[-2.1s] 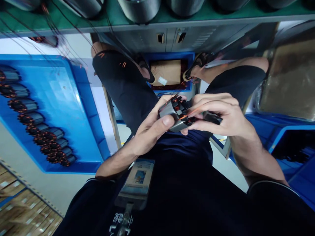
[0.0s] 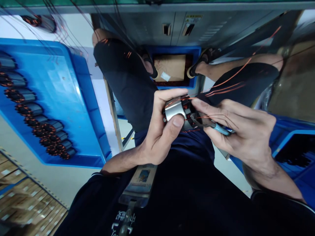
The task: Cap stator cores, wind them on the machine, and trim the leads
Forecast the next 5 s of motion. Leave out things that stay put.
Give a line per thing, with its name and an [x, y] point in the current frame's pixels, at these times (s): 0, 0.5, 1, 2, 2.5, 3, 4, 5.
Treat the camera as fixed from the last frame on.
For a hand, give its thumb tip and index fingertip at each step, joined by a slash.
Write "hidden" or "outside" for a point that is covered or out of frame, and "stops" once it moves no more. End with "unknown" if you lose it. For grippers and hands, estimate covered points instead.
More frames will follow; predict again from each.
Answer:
blue-handled wire cutters: [213, 125] [209, 119] [206, 123] [201, 134] [176, 104] [168, 119] [174, 124] hidden
copper-wound stator core: [178, 113] [178, 111] [177, 116] [155, 131] [50, 123] [50, 118] [46, 117] [46, 117]
copper-wound stator core: outside outside outside outside outside outside outside [155, 120]
left hand: [178, 127]/[185, 92] [169, 115]/[172, 99] [177, 127]/[176, 106] [155, 193]/[113, 114] [59, 125]/[37, 123] [52, 115]/[48, 119] outside [171, 133]/[166, 109]
right hand: [205, 119]/[189, 102] [206, 119]/[194, 91] [203, 123]/[184, 101] [162, 144]/[182, 134] [164, 123]/[181, 118] [157, 132]/[160, 119] [163, 132]/[162, 120] [168, 103]/[169, 108]

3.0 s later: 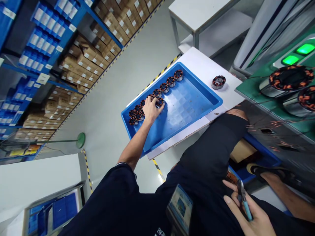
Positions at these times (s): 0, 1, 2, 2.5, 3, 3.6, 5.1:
blue-handled wire cutters: [243, 198] [249, 212] hidden outside outside outside outside
copper-wound stator core: [284, 81] [276, 77] outside outside outside outside [312, 219]
left hand: [163, 104]/[158, 102] [280, 94]/[265, 83] outside outside/[294, 203] outside outside outside/[311, 205]
right hand: [224, 195]/[224, 183] [236, 205]/[231, 189] outside outside outside/[309, 232] outside outside/[302, 224]

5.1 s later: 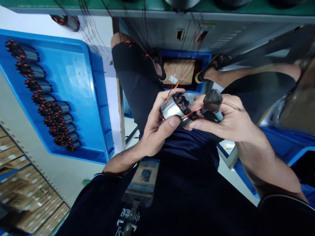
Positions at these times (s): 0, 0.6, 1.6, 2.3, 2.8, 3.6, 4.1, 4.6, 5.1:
blue-handled wire cutters: [213, 105] [213, 125] [215, 125] [206, 115] [211, 113] [208, 114] [190, 106] [184, 108] [175, 108]
copper-wound stator core: [175, 109] [178, 110] [185, 115] [186, 114] [180, 109] [183, 109] [63, 102] [60, 95] hidden
left hand: [177, 121]/[182, 92] [183, 122]/[185, 92] [187, 124]/[190, 102] [186, 97]/[181, 104] [187, 98]/[178, 98] [189, 97]/[181, 98] [47, 106]/[29, 93] [62, 95]/[53, 89] [29, 73]/outside
right hand: [187, 124]/[184, 114] [211, 127]/[194, 99] [207, 121]/[197, 94] [202, 114]/[189, 99] [207, 115]/[194, 92] [203, 111]/[189, 99] [185, 108]/[179, 100] [178, 110]/[174, 104] [171, 111]/[168, 105]

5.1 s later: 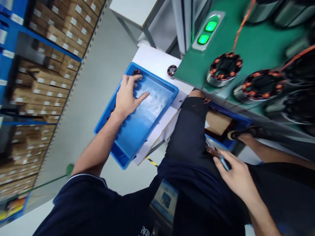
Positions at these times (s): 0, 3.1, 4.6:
blue-handled wire cutters: [219, 156] [275, 198] [234, 132]
copper-wound stator core: [224, 69] hidden [215, 124]
right hand: [215, 157]/[211, 149] [260, 198]/[261, 174] [226, 128]/[229, 138]

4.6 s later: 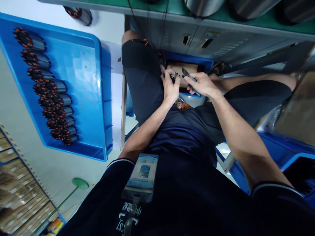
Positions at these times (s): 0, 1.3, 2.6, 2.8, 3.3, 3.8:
blue-handled wire cutters: [188, 76] [214, 118] [217, 123] [218, 121] [218, 116] [215, 118]
copper-wound stator core: [173, 77] [188, 106] [192, 113] [194, 110] [190, 107] [190, 107]
left hand: [177, 76]/[173, 77] [193, 126]/[192, 85] [187, 111]/[195, 95] [191, 117]/[201, 94] [191, 110]/[189, 92] [192, 104]/[188, 101]
right hand: [179, 76]/[187, 86] [215, 126]/[204, 102] [209, 124]/[199, 106] [210, 121]/[201, 101] [208, 116]/[201, 98] [211, 116]/[204, 85]

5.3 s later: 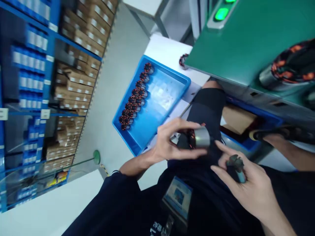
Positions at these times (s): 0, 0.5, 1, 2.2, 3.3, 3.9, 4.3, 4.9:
blue-handled wire cutters: [236, 168] [236, 160] [236, 156] hidden [294, 196] [296, 197] [267, 157] [259, 121]
copper-wound stator core: [197, 138] [146, 86] [139, 79] [145, 84] stops
copper-wound stator core: [289, 68] [289, 68] [289, 68] [251, 152] hidden [252, 144] [241, 132] [230, 117]
left hand: [214, 166]/[206, 133] [151, 87]/[144, 83] [147, 81]/[140, 77] [276, 186]/[298, 159] unknown

